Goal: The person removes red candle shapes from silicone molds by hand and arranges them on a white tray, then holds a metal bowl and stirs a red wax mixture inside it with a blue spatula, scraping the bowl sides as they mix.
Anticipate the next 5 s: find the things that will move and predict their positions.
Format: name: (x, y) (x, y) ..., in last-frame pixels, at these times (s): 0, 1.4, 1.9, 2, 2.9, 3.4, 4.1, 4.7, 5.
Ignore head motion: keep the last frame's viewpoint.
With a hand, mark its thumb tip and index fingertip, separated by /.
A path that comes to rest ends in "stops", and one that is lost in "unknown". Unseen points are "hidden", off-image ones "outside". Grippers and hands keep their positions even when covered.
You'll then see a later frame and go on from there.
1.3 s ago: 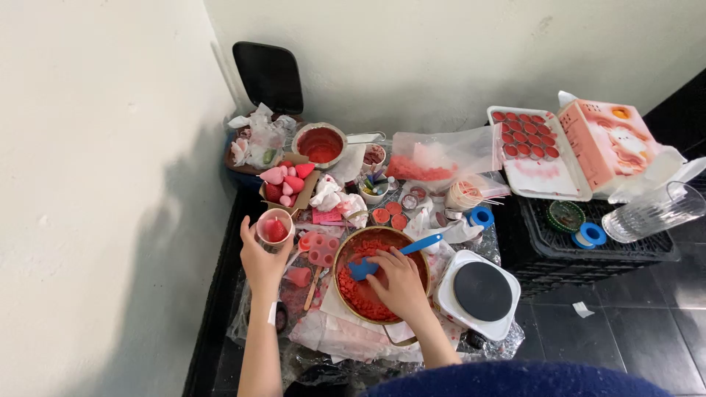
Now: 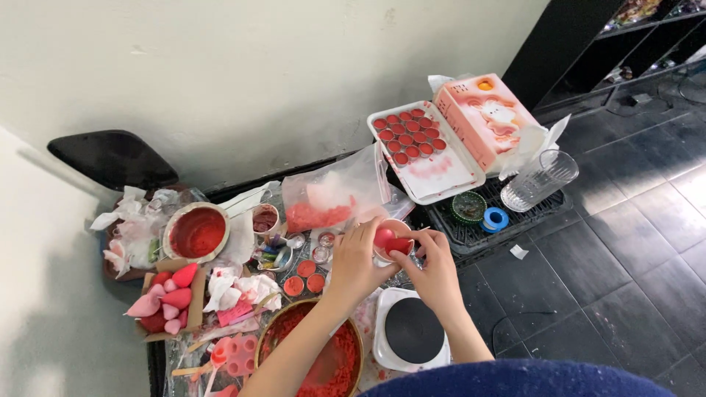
paper cup: (392, 240) (393, 233) (395, 236) (393, 241) (330, 277) (331, 277) (250, 315) outside outside
white tray with tealights: (425, 151) (425, 151) (425, 151) (425, 151) (427, 157) (422, 143) (385, 157) (271, 289) (262, 329)
dark red cone candle: (399, 245) (414, 182) (408, 182) (408, 182) (408, 182) (408, 174) (393, 207) (323, 319) (309, 354)
pink cone candle: (383, 237) (387, 228) (389, 231) (389, 236) (325, 273) (327, 273) (244, 310) outside outside
left hand: (401, 262)/(382, 218) (403, 252)/(384, 211) (407, 254)/(386, 213) (405, 262)/(387, 218) (345, 300)/(321, 254) (343, 300)/(321, 254) (273, 333)/(234, 294) outside outside
right hand: (393, 255)/(402, 234) (410, 187)/(414, 174) (418, 190)/(430, 178) (424, 195)/(429, 194) (425, 199)/(422, 199) (430, 194)/(428, 192) (442, 210)/(432, 203) (361, 264)/(353, 266) (347, 294)/(342, 296)

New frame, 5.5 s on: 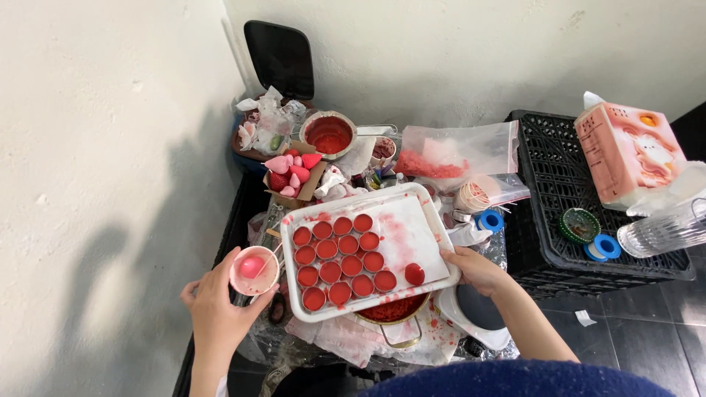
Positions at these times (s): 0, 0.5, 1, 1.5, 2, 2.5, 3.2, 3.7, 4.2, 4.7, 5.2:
paper cup: (254, 271) (300, 262) (337, 252) (355, 255) (349, 255) (283, 268) (306, 273) (311, 266) (308, 236) (298, 281) (306, 298)
white tray with tealights: (368, 250) (362, 252) (357, 250) (352, 247) (352, 247) (352, 247) (347, 247) (369, 262) (392, 264) (414, 234) (421, 225)
dark red cone candle: (414, 273) (406, 274) (397, 269) (397, 269) (397, 269) (397, 269) (395, 266) (408, 302) (417, 316) (425, 285) (420, 271)
pink cone candle: (250, 267) (296, 259) (332, 249) (350, 248) (374, 234) (372, 251) (374, 251) (389, 276) (407, 283) (426, 254) (426, 243)
left hand: (274, 290)/(237, 253) (317, 281)/(289, 240) (352, 271)/(327, 231) (367, 276)/(346, 231) (363, 275)/(339, 231) (300, 286)/(274, 248) (321, 290)/(297, 253) (322, 289)/(303, 240) (319, 259)/(299, 209) (314, 305)/(293, 254) (327, 335)/(302, 259)
right hand: (443, 250)/(433, 256) (434, 251)/(443, 247) (432, 257)/(432, 225) (371, 257)/(366, 237) (388, 228)/(383, 226) (379, 243)/(374, 240) (417, 225)/(425, 212) (439, 251)/(438, 258) (469, 286)/(453, 283) (485, 273)/(471, 265) (481, 272)/(469, 261)

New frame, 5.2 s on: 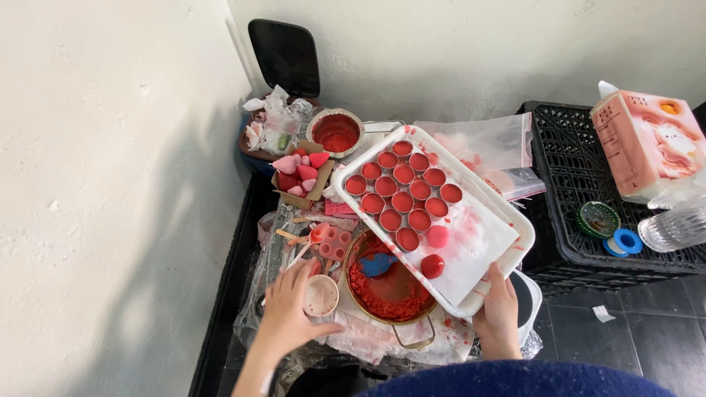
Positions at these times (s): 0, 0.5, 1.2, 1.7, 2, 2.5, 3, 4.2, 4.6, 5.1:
paper cup: (319, 296) (335, 300) stops
dark red cone candle: (432, 266) (428, 268) (416, 272) stops
pink cone candle: (438, 236) (433, 238) (427, 240) stops
pale pink cone candle: (285, 164) (292, 166) (446, 246) (439, 256) stops
bright red cone candle: (319, 159) (319, 159) (319, 159) (319, 159) (319, 159) (319, 159) (322, 161) (442, 282) (433, 284) (432, 282)
left hand: (341, 332)/(313, 256) (291, 183)/(288, 150) (436, 258)/(452, 243) (445, 257)/(445, 252) (435, 237)/(443, 196) (297, 172)/(302, 153) (322, 169)/(320, 151) (445, 296)/(441, 249) (281, 180)/(274, 166) (289, 190)/(281, 178)
right hand: (496, 264)/(482, 253) (492, 267)/(480, 256) (482, 267)/(469, 257) stops

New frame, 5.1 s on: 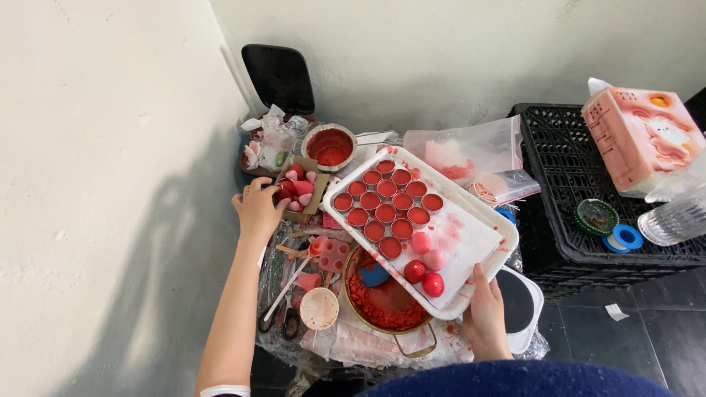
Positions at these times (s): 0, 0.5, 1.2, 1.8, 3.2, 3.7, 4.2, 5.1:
white tray with tealights: (420, 230) (418, 231) (414, 233) (409, 232) (408, 233) (402, 235) stops
dark red cone candle: (415, 271) (412, 270) hidden hidden (403, 273) (398, 276) stops
pink cone candle: (420, 241) (419, 242) (413, 242) (408, 241) (408, 244) hidden hidden (403, 247)
pale pink cone candle: (435, 259) (431, 259) hidden hidden (422, 261) stops
dark red cone candle: (280, 195) (285, 195) (439, 261) (460, 277) (443, 276) stops
pinkish red cone candle: (302, 187) (302, 187) (302, 187) (302, 187) (299, 180) (435, 247) (441, 258) (438, 258)
left hand: (285, 202)/(277, 191) (287, 203)/(283, 190) (432, 271)/(432, 250) (456, 281)/(453, 269) (293, 172)/(293, 173) (431, 239)/(435, 233) (436, 248)/(445, 236) (276, 183)/(274, 182)
right hand: (479, 267)/(471, 257) (478, 267)/(470, 256) (474, 268)/(466, 255) (473, 268)/(463, 255) (468, 266)/(462, 255) (463, 267)/(456, 257) stops

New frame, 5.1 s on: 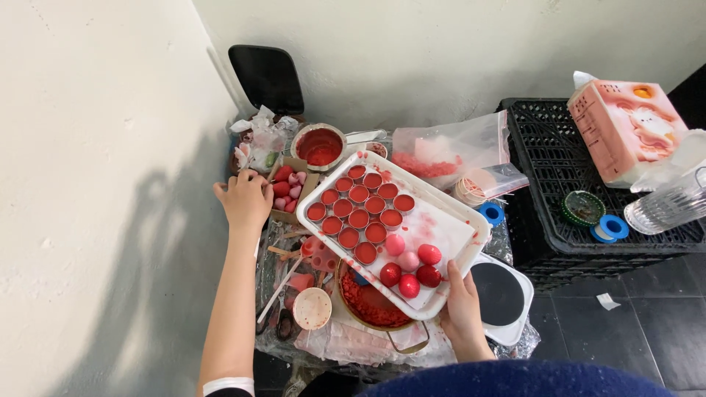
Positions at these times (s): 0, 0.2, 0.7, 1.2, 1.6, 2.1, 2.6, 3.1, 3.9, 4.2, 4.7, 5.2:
white tray with tealights: (393, 233) (391, 233) (389, 233) (387, 233) (386, 235) (387, 234) (389, 233) (389, 234) (389, 234) (388, 234) (380, 236) (377, 237)
red strawberry-shaped candle: (280, 189) (280, 189) (278, 178) (369, 208) (416, 230) (411, 237) (411, 236) (409, 236) (407, 235) stops
red strawberry-shaped candle: (282, 173) (282, 173) (282, 173) (282, 173) (282, 173) (282, 173) (282, 173) (282, 173) (282, 173) (280, 180) (382, 214) (427, 235)
left hand: (266, 185)/(264, 185) (268, 186)/(266, 187) (268, 170)/(265, 171) (361, 198)/(360, 193) (408, 225)/(411, 217) (403, 231)/(411, 223) (310, 164)/(313, 159) (268, 187)/(267, 184) (267, 180)/(269, 177) (269, 174)/(272, 167) (373, 199)/(376, 186) (421, 228)/(431, 217)

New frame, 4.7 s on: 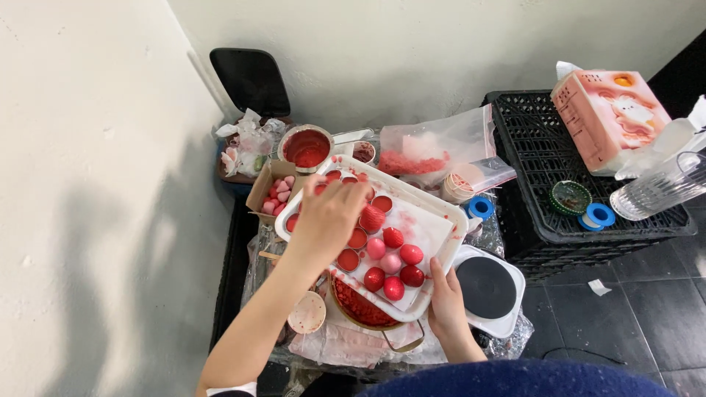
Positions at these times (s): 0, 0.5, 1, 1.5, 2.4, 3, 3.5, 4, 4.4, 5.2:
white tray with tealights: (372, 236) (369, 237) (373, 234) (403, 221) (405, 221) (404, 222) (399, 222) (441, 205) (521, 166) (537, 131)
dark red cone candle: (374, 279) (373, 282) (377, 279) (396, 263) (397, 264) (398, 266) (396, 266) (445, 253) (500, 206) (513, 152)
pink cone candle: (375, 248) (377, 248) (378, 248) (402, 233) (404, 234) (403, 235) (400, 235) (449, 220) (515, 180) (528, 140)
pale pink cone candle: (390, 262) (392, 267) (394, 262) (416, 251) (417, 252) (417, 253) (414, 253) (466, 238) (526, 200) (531, 153)
bright red cone candle: (394, 289) (393, 291) (397, 289) (413, 276) (416, 277) (417, 279) (414, 279) (467, 267) (516, 223) (518, 166)
dark red cone candle: (413, 276) (412, 278) (416, 276) (435, 268) (438, 269) (438, 270) (436, 269) (490, 255) (542, 222) (537, 170)
pinkish red cone candle: (411, 254) (411, 256) (414, 254) (438, 248) (441, 247) (440, 247) (437, 247) (490, 231) (551, 202) (548, 159)
red strawberry-shaped candle: (393, 237) (394, 237) (396, 237) (422, 227) (424, 227) (422, 226) (419, 226) (468, 210) (539, 178) (546, 142)
red strawberry-shaped candle: (371, 218) (417, 236) (417, 233) (443, 227) (445, 226) (445, 226) (442, 224) (498, 204) (575, 176) (572, 141)
left hand: (363, 201)/(365, 188) (413, 227)/(422, 216) (346, 197)/(361, 181) (280, 208)/(286, 176) (282, 192)/(288, 175) (269, 193)/(268, 189) (299, 185)/(307, 176) (345, 170)/(353, 163) (433, 121)/(438, 123) (503, 79)/(505, 92)
right hand: (436, 261)/(429, 248) (437, 262)/(429, 250) (441, 262)/(433, 250) (461, 260)/(456, 245) (466, 259)/(459, 243) (466, 259)/(459, 244) (464, 259)/(454, 246) (520, 244)/(504, 234) (577, 220)/(569, 207) (561, 171)/(554, 167)

